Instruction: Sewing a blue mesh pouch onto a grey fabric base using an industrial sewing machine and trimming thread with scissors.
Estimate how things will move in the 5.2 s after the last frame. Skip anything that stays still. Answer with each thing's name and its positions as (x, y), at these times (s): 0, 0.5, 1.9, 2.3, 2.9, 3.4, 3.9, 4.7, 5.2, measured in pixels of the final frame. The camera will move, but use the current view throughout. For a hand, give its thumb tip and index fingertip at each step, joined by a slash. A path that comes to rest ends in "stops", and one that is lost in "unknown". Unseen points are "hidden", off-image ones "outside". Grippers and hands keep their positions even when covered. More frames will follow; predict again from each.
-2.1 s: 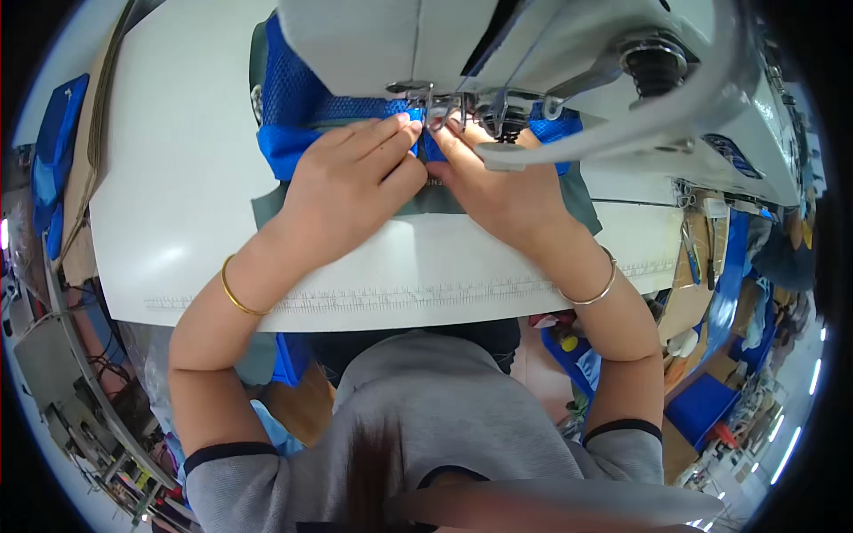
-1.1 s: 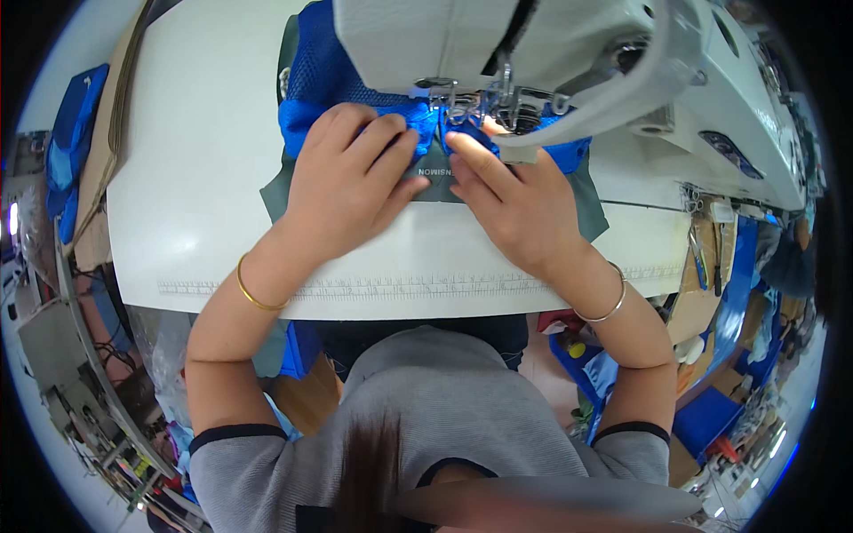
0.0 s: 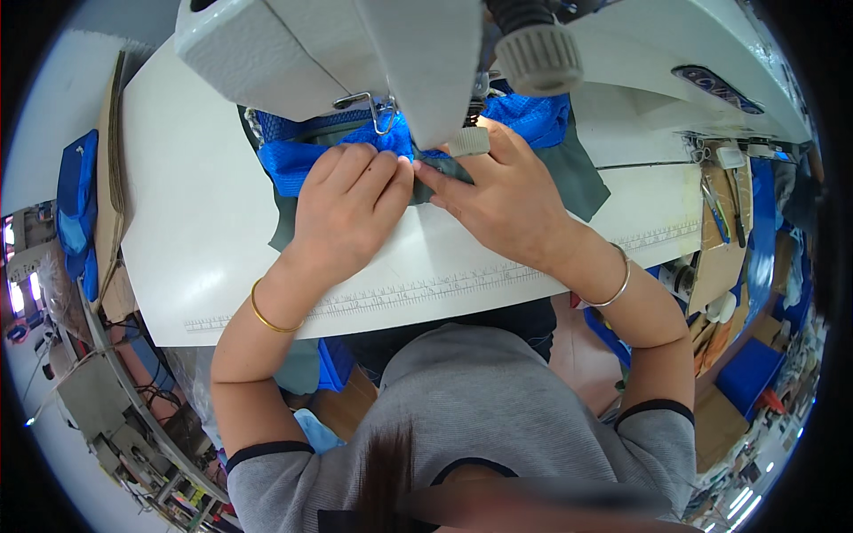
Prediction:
blue mesh pouch on grey fabric base: (353, 128) (349, 130) (316, 120) (314, 124) (304, 115) (303, 97) (297, 96) (291, 122) (283, 131)
left hand: (394, 186)/(402, 165) (384, 186)/(392, 162) (392, 164)/(398, 146) (396, 162)/(400, 147) (395, 153)/(396, 141) (393, 147)/(396, 132) (387, 147)/(396, 129) (385, 146)/(391, 128) (383, 146)/(385, 136)
right hand: (440, 190)/(430, 174) (435, 200)/(428, 164) (450, 169)/(446, 158) (448, 180)/(448, 166) (447, 163)/(438, 141) (447, 157)/(432, 130) (449, 158)/(440, 137) (452, 161)/(446, 129) (457, 157)/(448, 124)

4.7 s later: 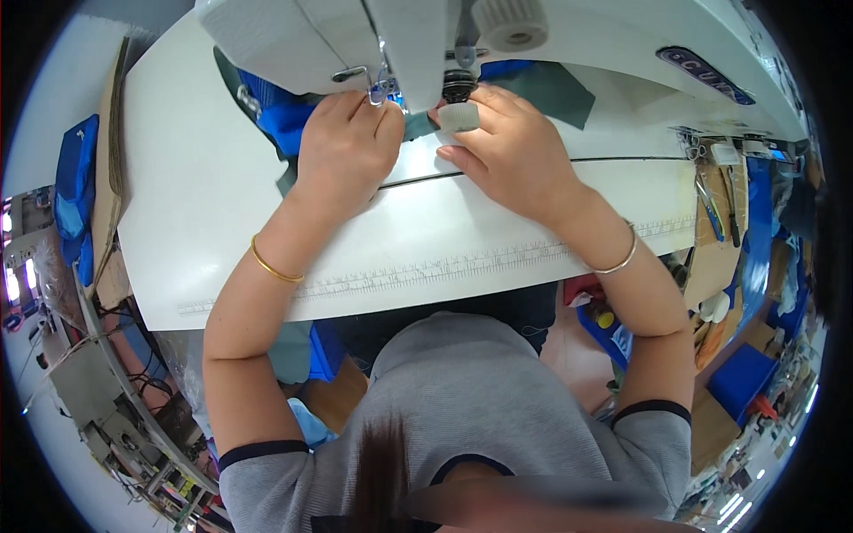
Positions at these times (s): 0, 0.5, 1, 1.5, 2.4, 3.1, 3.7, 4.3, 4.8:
blue mesh pouch on grey fabric base: (291, 107) (282, 114) (323, 136) (320, 169) (331, 170) (330, 166) (344, 167) (309, 141) (315, 138)
left hand: (382, 133)/(388, 115) (379, 132)/(381, 122) (329, 149)/(297, 136) (382, 147)/(351, 153) (373, 242)/(384, 209) (388, 260)/(391, 214) (333, 122)/(338, 103) (398, 165)/(398, 132) (404, 176)/(402, 132)
right hand: (446, 149)/(442, 118) (451, 145)/(443, 113) (463, 106)/(454, 79) (452, 229)/(445, 202) (459, 256)/(453, 231) (463, 270)/(451, 236) (402, 152)/(406, 171) (411, 158)/(410, 188) (441, 200)/(421, 168)

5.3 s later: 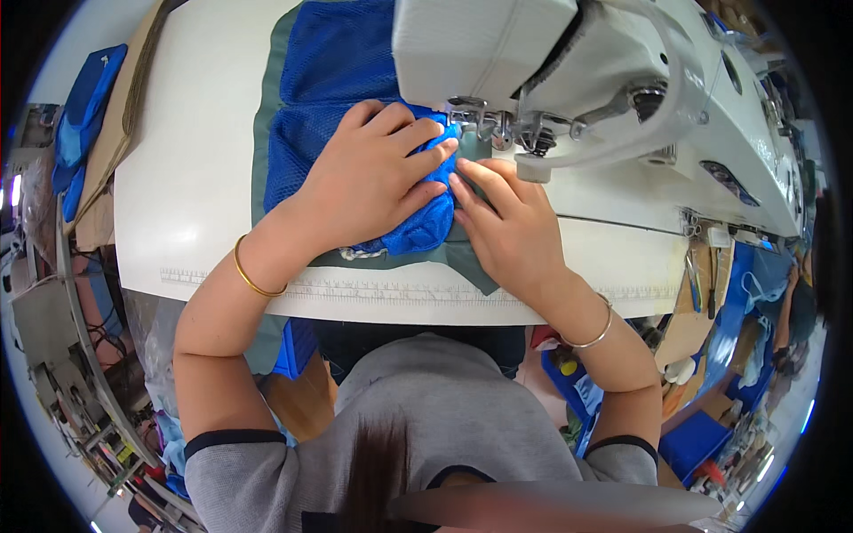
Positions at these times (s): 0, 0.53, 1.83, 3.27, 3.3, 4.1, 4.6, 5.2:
blue mesh pouch on grey fabric base: (360, 133) (369, 140) (364, 132) (347, 119) (346, 120) (328, 128) (323, 131) (333, 104)
left hand: (434, 186)/(444, 149) (405, 243)/(435, 211) (410, 243)/(422, 227) (420, 192)/(421, 178) (420, 195)/(423, 181) (419, 195)/(435, 177) (419, 196)/(443, 180) (425, 179)/(437, 166)
right hand: (466, 220)/(457, 184) (463, 267)/(463, 238) (467, 265)/(455, 232) (475, 197)/(478, 190) (475, 196)/(478, 189) (473, 210)/(464, 180) (477, 210)/(468, 186) (486, 192)/(474, 176)

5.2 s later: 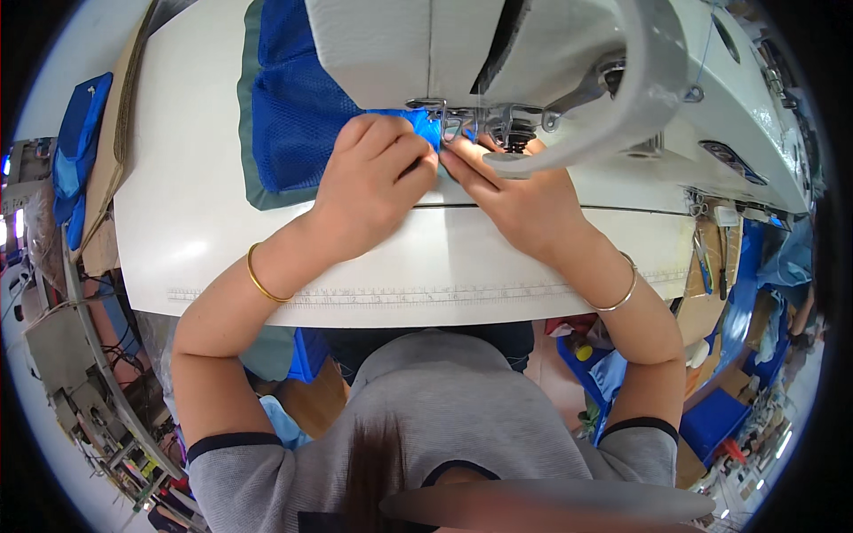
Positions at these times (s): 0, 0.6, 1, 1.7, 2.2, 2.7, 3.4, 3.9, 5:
blue mesh pouch on grey fabric base: (313, 113) (305, 107) (297, 111) (291, 119) (294, 103) (302, 96) (296, 102) (281, 79) (284, 111)
left hand: (414, 180)/(425, 166) (413, 173)/(424, 157) (405, 162)/(417, 141) (400, 154)/(419, 135) (399, 162)/(419, 150) (404, 158)/(419, 143) (413, 154)/(425, 136) (390, 135)/(393, 117) (406, 170)/(412, 139)
right hand: (479, 187)/(465, 172) (477, 174)/(479, 175) (478, 172)/(485, 175) (468, 154)/(481, 162) (484, 176)/(489, 177) (496, 159)/(490, 160) (496, 148)/(495, 146) (475, 156)/(468, 158) (472, 156)/(462, 147)

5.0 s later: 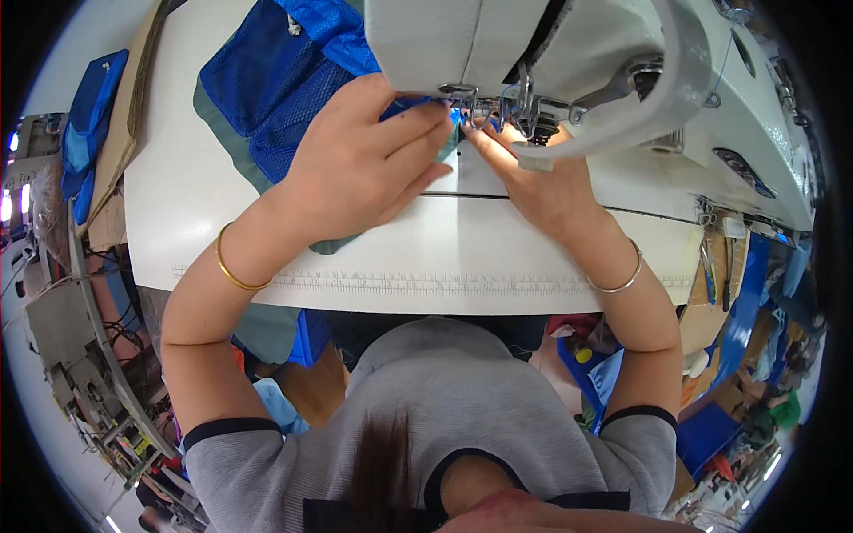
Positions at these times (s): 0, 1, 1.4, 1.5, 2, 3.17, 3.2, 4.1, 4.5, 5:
blue mesh pouch on grey fabric base: (307, 91) (308, 103) (299, 100) (297, 97) (293, 138) (200, 285) (199, 282) (258, 258) (289, 209) (369, 118)
left hand: (425, 157)/(434, 126) (432, 147)/(438, 123) (431, 143)/(437, 118) (431, 141)/(438, 116) (392, 185)/(409, 159) (185, 340)/(175, 314) (182, 339)/(175, 315) (251, 324)/(247, 327) (399, 281)/(400, 266) (440, 168)/(444, 140)
right hand: (491, 148)/(481, 138) (502, 141)/(470, 117) (504, 138)/(475, 119) (505, 138)/(472, 120) (474, 184)/(459, 161) (238, 282)/(248, 259) (240, 280)/(247, 256) (341, 270)/(319, 247) (452, 221)/(421, 208) (526, 159)/(495, 136)

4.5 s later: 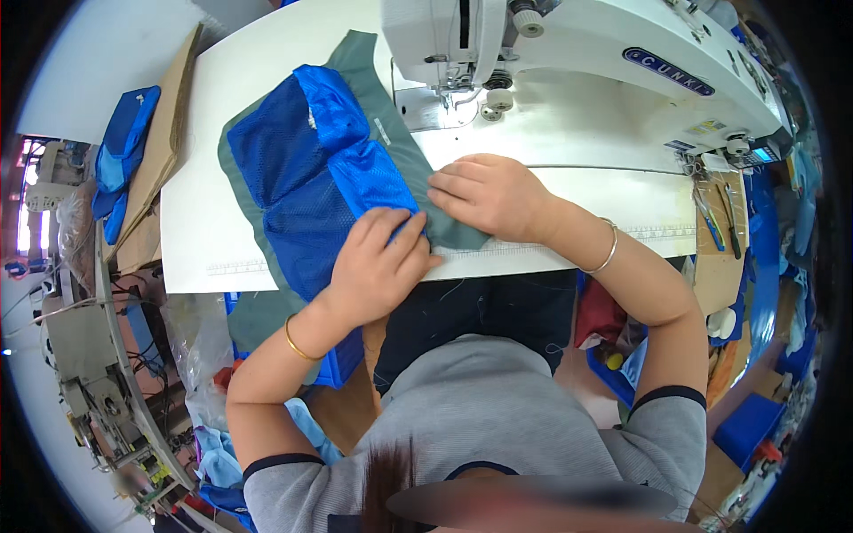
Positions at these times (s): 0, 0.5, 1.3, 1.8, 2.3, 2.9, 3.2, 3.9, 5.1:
blue mesh pouch on grey fabric base: (327, 173) (376, 117) (376, 94) stops
thin sewing thread: hidden hidden (454, 83) (469, 111) (450, 178) (456, 126) (436, 202) (440, 198) (494, 153)
left hand: (421, 255)/(420, 237) (444, 157)/(444, 132) (457, 100)/(446, 82) (462, 115)/(453, 117) (439, 219)/(441, 217) (437, 170)/(440, 166) (410, 255)/(412, 247) (416, 255)/(412, 252) (496, 211)/(504, 207)
right hand: (461, 203)/(433, 191) (515, 145)/(486, 128) (548, 177)/(520, 153) (557, 207)/(529, 178) (467, 142)/(447, 145) (478, 134)/(456, 140) (466, 104)/(440, 118) (456, 88)/(456, 103) (688, 201)/(695, 194)

